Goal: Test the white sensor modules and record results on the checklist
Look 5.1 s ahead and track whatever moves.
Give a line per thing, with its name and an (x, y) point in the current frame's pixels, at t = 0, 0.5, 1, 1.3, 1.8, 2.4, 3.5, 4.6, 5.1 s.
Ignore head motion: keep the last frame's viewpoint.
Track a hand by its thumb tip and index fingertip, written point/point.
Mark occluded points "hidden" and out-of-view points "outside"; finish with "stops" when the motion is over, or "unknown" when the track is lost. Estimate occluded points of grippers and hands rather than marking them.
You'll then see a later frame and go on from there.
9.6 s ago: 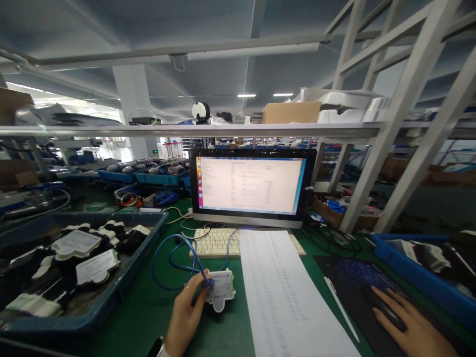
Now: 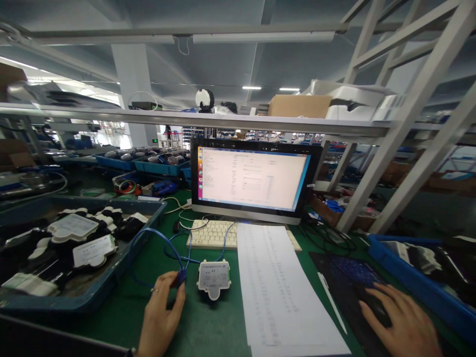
white pen: (332, 301) (336, 301) (342, 301) (325, 309) (324, 308) (326, 307) (334, 315) (317, 311) (329, 295)
left hand: (182, 286)/(181, 275) (221, 350)/(236, 331) outside/(270, 338) outside/(268, 338) outside/(268, 338) outside/(268, 338) outside/(267, 338) unknown
right hand: (364, 302)/(364, 294) (325, 295)/(343, 310) (304, 286)/(306, 290) (294, 293)/(306, 306) (299, 300)/(312, 315) (301, 301)/(314, 315) (308, 287)/(307, 292) (288, 294)/(278, 287) (302, 288)/(311, 298)

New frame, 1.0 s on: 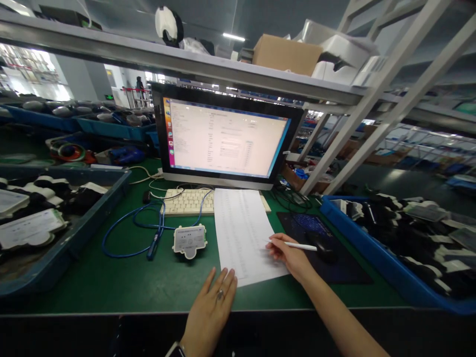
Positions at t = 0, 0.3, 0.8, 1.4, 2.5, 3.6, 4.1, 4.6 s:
white pen: (297, 245) (284, 252) (283, 252) (284, 251) (290, 255) (278, 255) (288, 242) (283, 246)
right hand: (270, 238)/(271, 241) (261, 245)/(270, 252) (264, 249)/(274, 258) (267, 249)/(275, 258) (273, 239)/(272, 242) (257, 246)/(249, 242) (268, 240)/(274, 246) (267, 245)/(274, 252)

